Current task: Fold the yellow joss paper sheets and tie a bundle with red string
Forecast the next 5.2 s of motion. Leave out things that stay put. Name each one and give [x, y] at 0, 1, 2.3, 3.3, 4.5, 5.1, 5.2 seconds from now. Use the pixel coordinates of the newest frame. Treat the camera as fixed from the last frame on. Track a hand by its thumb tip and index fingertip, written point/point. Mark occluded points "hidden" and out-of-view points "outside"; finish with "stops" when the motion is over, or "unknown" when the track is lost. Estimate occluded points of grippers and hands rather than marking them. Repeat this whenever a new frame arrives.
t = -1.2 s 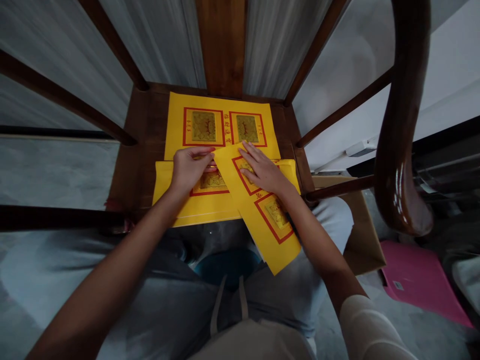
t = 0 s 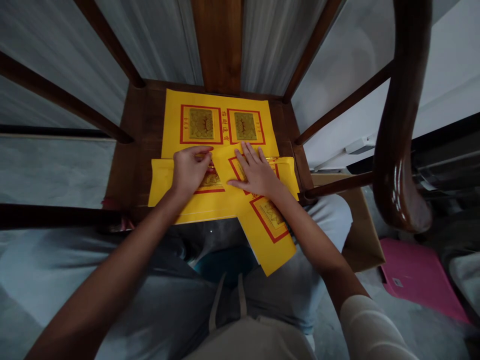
yellow joss paper sheet: [255, 204] [251, 200] [229, 190] stops
left hand: [213, 153]/[215, 149] [232, 179]/[242, 165] [224, 172]/[222, 172] [250, 210]/[263, 205] [233, 188]/[237, 167] [224, 191]/[223, 170] [222, 193]/[219, 169]
right hand: [226, 184]/[233, 150] [249, 208]/[255, 177] [258, 176]/[269, 181] [263, 174]/[260, 170] [257, 188]/[255, 168] [260, 190]/[259, 169] [262, 191]/[263, 169]

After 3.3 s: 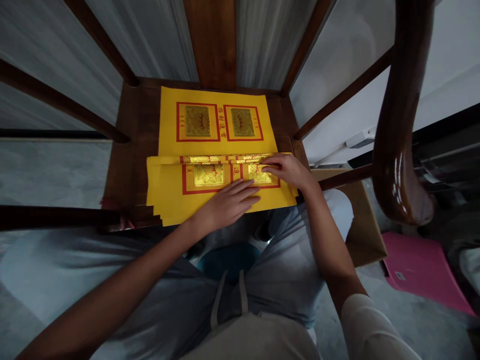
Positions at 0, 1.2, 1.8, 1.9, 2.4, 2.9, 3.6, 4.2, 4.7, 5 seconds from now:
left hand: [248, 207]/[262, 202] [231, 186]/[234, 164] [222, 189]/[221, 168] [220, 191]/[216, 167] [220, 190]/[218, 164] [223, 191]/[232, 175] [230, 176]/[232, 160] [230, 169]/[235, 164] [244, 197]/[249, 178] [242, 193]/[247, 177]
right hand: [261, 170]/[258, 167] [256, 185]/[253, 165] [259, 187]/[257, 166] [261, 187]/[261, 166] [251, 177]/[253, 154] [261, 182]/[262, 164] [237, 161]/[235, 139] [243, 151]/[238, 138] [243, 152]/[238, 149] [246, 149]/[240, 149]

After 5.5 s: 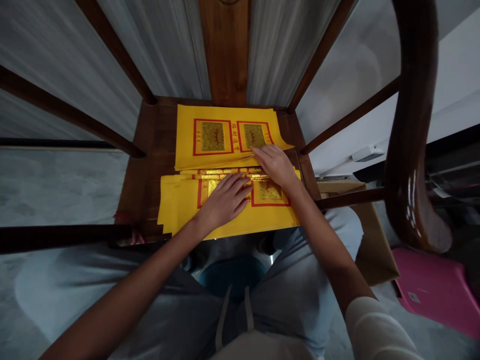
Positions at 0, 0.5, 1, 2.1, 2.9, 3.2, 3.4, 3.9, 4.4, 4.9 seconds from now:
yellow joss paper sheet: [233, 136] [254, 103] [256, 165] [236, 179] [241, 191] [257, 207] [262, 214] [261, 208] stops
left hand: [248, 199]/[254, 189] [243, 188]/[252, 177] [199, 148]/[228, 159] [217, 165]/[222, 167] [238, 185]/[237, 173] [227, 163]/[221, 157] [226, 160]/[217, 150] [220, 158]/[214, 153] [224, 163]/[216, 157] [222, 162]/[217, 157]
right hand: [257, 156]/[248, 151] [299, 133]/[292, 133] [290, 184]/[292, 175] [262, 227]/[244, 196] [249, 154]/[247, 144] [249, 171]/[246, 161] [249, 181]/[244, 173] [250, 178]/[247, 170] [252, 179]/[248, 169] [254, 177]/[251, 157]

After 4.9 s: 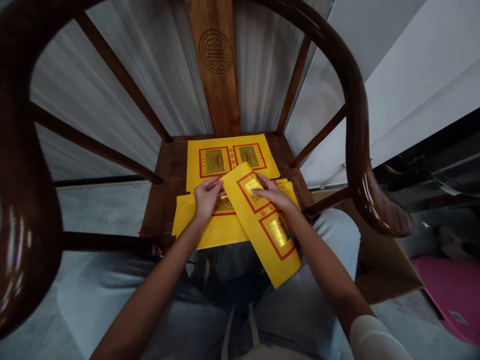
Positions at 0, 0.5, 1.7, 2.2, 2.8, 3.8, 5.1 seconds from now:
left hand: [224, 181]/[221, 177] [224, 183]/[222, 179] [225, 184]/[223, 180] [226, 183]/[223, 180] [226, 184]/[224, 180] [227, 183]/[225, 180] [243, 201]/[233, 201]
right hand: [251, 190]/[248, 175] [241, 185]/[238, 170] [238, 191]/[236, 176] [239, 190]/[236, 177] [239, 191]/[236, 177] [236, 209]/[236, 186] [237, 216]/[237, 192]

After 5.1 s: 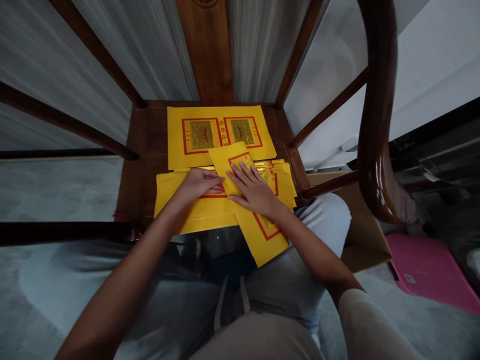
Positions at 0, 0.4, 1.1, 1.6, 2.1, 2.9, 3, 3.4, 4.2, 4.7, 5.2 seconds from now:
yellow joss paper sheet: [248, 202] [248, 201] [238, 185] [238, 183] [240, 166] [241, 167] [242, 168] [245, 169] [242, 172] [239, 174] [231, 181]
left hand: [234, 183]/[223, 183] [232, 181]/[222, 179] [229, 178]/[219, 178] [237, 196]/[225, 194] [243, 221]/[232, 215] [234, 184]/[241, 174] [241, 190]/[250, 177] [240, 191]/[248, 178] [240, 193]/[248, 180] [239, 191]/[243, 173] [238, 180]/[243, 160]
right hand: [227, 199]/[227, 173] [228, 198]/[227, 173] [232, 194]/[231, 170] [244, 203]/[242, 180] [242, 193]/[245, 172] [238, 196]/[247, 171] [240, 196]/[250, 172] [256, 220]/[261, 193] [237, 138]/[242, 126] [256, 185]/[255, 175] [256, 173]/[250, 168]

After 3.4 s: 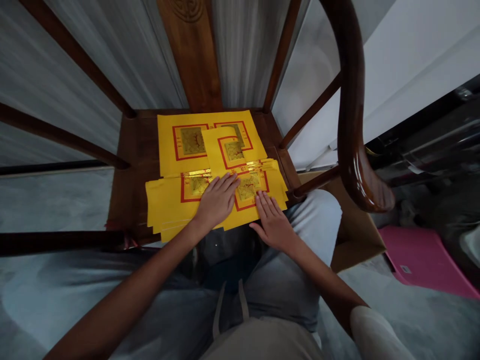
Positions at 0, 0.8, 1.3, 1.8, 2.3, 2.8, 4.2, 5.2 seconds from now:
yellow joss paper sheet: [236, 172] [234, 175] [231, 177] [222, 184] [221, 193] [220, 208] stops
yellow joss paper sheet: [203, 138] [203, 138] [203, 138] [203, 138] [203, 138] [203, 138] [244, 166] [238, 167]
left hand: [234, 193]/[241, 181] [234, 196]/[241, 183] [232, 193]/[236, 176] [230, 182]/[234, 163] [222, 188]/[228, 179] [223, 188]/[227, 177] [206, 169]/[218, 178] [202, 177]/[197, 190]
right hand: [250, 221]/[254, 195] [228, 143]/[233, 131] [249, 186]/[248, 177] [248, 175]/[242, 171] [243, 167]/[237, 164] [235, 167]/[231, 155] [273, 167]/[273, 169] unknown

